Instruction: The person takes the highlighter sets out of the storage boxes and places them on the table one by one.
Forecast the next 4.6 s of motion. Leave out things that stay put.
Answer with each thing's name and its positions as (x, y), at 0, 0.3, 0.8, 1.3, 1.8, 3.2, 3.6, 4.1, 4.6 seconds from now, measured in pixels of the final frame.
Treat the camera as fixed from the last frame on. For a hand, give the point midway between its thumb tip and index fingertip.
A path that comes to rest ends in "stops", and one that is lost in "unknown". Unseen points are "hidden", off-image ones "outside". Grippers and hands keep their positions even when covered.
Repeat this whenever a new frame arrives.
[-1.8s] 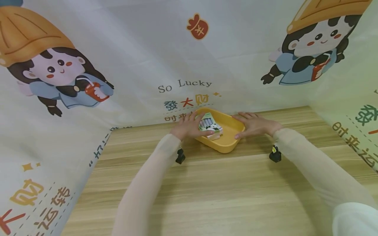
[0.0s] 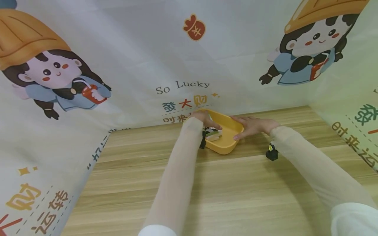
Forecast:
green panda highlighter set: (210, 130) (210, 130) (210, 130) (212, 123) (212, 123) (209, 124) (206, 125) (205, 128) (202, 136)

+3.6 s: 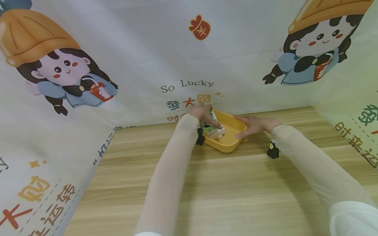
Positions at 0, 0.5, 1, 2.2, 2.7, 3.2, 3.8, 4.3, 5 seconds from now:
green panda highlighter set: (210, 121) (210, 123) (206, 129) (216, 149) (221, 156) (232, 169) (241, 173) (246, 176) (248, 178)
left hand: (210, 117) (210, 119) (210, 124) (220, 144) (224, 151) (234, 163) (242, 166) (246, 169) (249, 174)

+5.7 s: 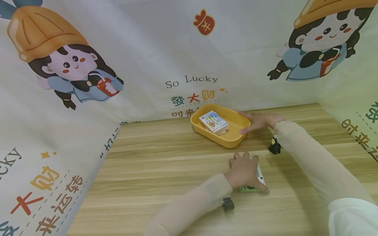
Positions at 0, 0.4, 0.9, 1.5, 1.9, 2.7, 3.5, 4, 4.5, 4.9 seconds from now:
left hand: (253, 170) (253, 171) (253, 171) (251, 164) (240, 158) (220, 133) (216, 117) (213, 115) stops

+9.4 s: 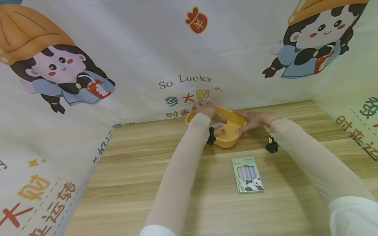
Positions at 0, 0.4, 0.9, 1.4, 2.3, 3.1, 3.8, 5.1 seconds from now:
blue and white highlighter set: (212, 118) (212, 120) (213, 122) (213, 124) (215, 130) (218, 142) (218, 152) (220, 169)

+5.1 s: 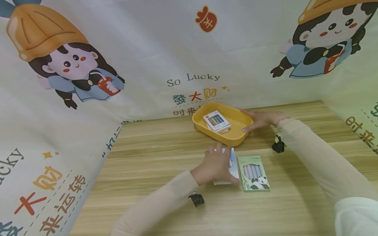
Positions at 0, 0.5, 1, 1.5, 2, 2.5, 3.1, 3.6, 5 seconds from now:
blue and white highlighter set: (226, 167) (228, 170) (229, 172) stops
left hand: (228, 161) (229, 165) (231, 168) (231, 169) (231, 170) (232, 170) (232, 170) (232, 170) (225, 132)

